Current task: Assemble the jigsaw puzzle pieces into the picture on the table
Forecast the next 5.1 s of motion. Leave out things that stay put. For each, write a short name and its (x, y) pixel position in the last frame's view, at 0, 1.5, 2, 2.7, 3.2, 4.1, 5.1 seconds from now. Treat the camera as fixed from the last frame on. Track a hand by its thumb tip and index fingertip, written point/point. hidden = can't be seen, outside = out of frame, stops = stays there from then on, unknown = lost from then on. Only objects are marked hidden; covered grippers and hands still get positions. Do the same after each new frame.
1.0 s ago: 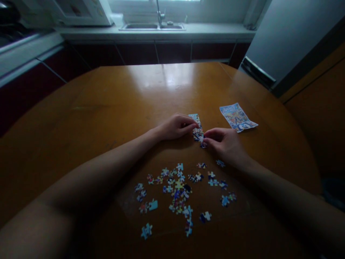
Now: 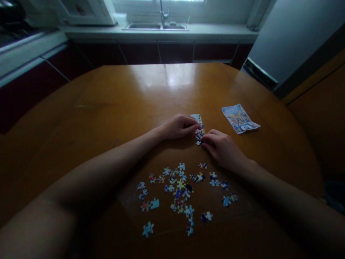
white and dark purple puzzle piece: (199, 142) (204, 195) stops
navy and white puzzle piece: (207, 217) hidden hidden (200, 139) stops
left hand: (200, 128)/(200, 132) (200, 128)/(199, 133) (200, 129)/(198, 134) (200, 128)/(198, 134) (200, 128)/(200, 133) (198, 142)/(200, 142) (199, 137)/(195, 143)
right hand: (204, 143)/(201, 145) (205, 219)/(201, 222) (205, 198)/(195, 201) (201, 142)/(199, 141) (201, 144)/(200, 144) (206, 141)/(200, 143) (208, 140)/(201, 143)

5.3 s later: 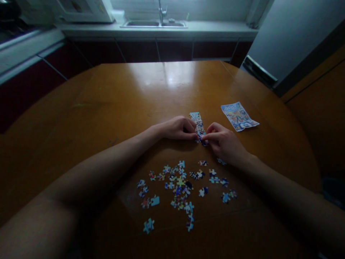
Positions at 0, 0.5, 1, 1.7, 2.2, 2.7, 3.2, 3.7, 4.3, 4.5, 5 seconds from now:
white and blue puzzle piece: (212, 172) (212, 172) (212, 172) (212, 172) (212, 172) (212, 172) (212, 172) (212, 172) (212, 172) (211, 166) (207, 150)
left hand: (198, 139)/(193, 144) (198, 139)/(191, 144) (199, 138)/(194, 144) (198, 138)/(197, 143) (199, 138)/(193, 144) (200, 126)/(199, 131) (199, 127)/(196, 133) (200, 128)/(195, 133) (199, 127)/(196, 133) stops
right hand: (207, 140)/(200, 143) (206, 141)/(200, 145) (206, 141)/(200, 145) (206, 144)/(199, 146) (205, 141)/(202, 141) (210, 147)/(208, 151) (215, 158)/(216, 166) (216, 167)/(216, 175) (217, 172)/(209, 175) (219, 172)/(209, 173) (216, 176)/(207, 176)

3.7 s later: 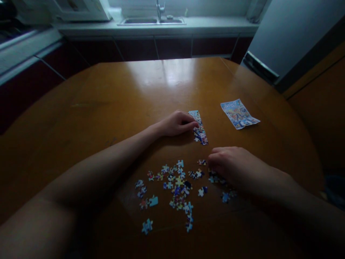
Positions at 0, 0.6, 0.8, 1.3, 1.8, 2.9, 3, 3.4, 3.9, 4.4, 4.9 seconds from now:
white and blue puzzle piece: (212, 172) (211, 171) (210, 165) (206, 149) (202, 132) (198, 140) stops
left hand: (199, 126)/(194, 132) (198, 125)/(195, 132) (197, 124)/(197, 128) (198, 124)/(195, 130) (198, 127)/(197, 132) (198, 129)/(197, 135) (198, 129)/(196, 136) (198, 130)/(196, 135) (198, 129)/(195, 135) (198, 129)/(195, 135) (196, 122)/(197, 126)
right hand: (216, 166)/(216, 174) (217, 171)/(209, 174) (218, 171)/(208, 172) (216, 175)/(207, 175) (208, 133)/(202, 135) (201, 140)/(200, 141) (199, 143)/(199, 143) (199, 144)/(198, 144) (208, 140)/(200, 146) stops

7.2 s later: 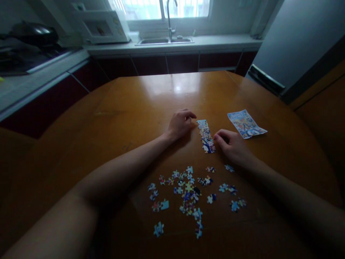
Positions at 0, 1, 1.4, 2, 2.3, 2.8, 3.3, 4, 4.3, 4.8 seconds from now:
light blue puzzle piece: (190, 170) (190, 170) (190, 170) (189, 169) (187, 166) (190, 126) (196, 117) (196, 116) (197, 118) (197, 122)
left hand: (188, 118)/(196, 119) (205, 131)/(209, 132) (192, 167)/(197, 168) (189, 172)/(192, 171) (188, 171)/(187, 168) (193, 126)/(190, 125) (197, 116)/(198, 116) (196, 115)/(198, 114) (196, 116)/(198, 116) (195, 121)/(197, 122)
right hand: (215, 136)/(215, 143) (216, 137)/(211, 137) (214, 139)/(210, 139) (214, 139)/(210, 140) (214, 139)/(210, 140) (214, 139)/(210, 141) (221, 129)/(215, 129) (208, 114)/(201, 114) (211, 114)/(205, 114) (207, 118)/(202, 122)

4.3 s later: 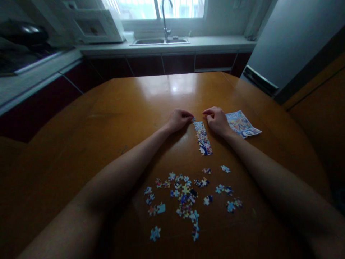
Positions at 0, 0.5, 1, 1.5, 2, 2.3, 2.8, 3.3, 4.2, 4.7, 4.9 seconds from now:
left hand: (192, 118)/(194, 118) (191, 123)/(194, 124) (194, 124)/(195, 123) (191, 125)/(193, 126) (191, 122)/(192, 124) (193, 122)/(192, 127) (193, 121)/(192, 126) (193, 122)/(192, 126) (192, 118)/(193, 124) stops
right hand: (207, 116)/(202, 116) (203, 120)/(198, 124) (203, 121)/(197, 124) (202, 123)/(195, 126) (202, 123)/(195, 126) (201, 123)/(195, 126) (201, 123)/(195, 126) (203, 122)/(195, 127) (203, 120)/(196, 122) stops

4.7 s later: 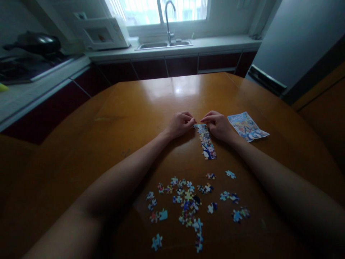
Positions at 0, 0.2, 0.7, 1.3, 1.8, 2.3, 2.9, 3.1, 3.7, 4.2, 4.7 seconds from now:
right hand: (207, 122)/(200, 124) (208, 121)/(200, 123) (208, 122)/(201, 123) (208, 122)/(201, 124) (208, 123)/(201, 124) (208, 122)/(202, 125) (208, 123)/(201, 126) (208, 123)/(202, 126) (208, 123)/(201, 126) (207, 123)/(201, 125) (200, 127)/(195, 127)

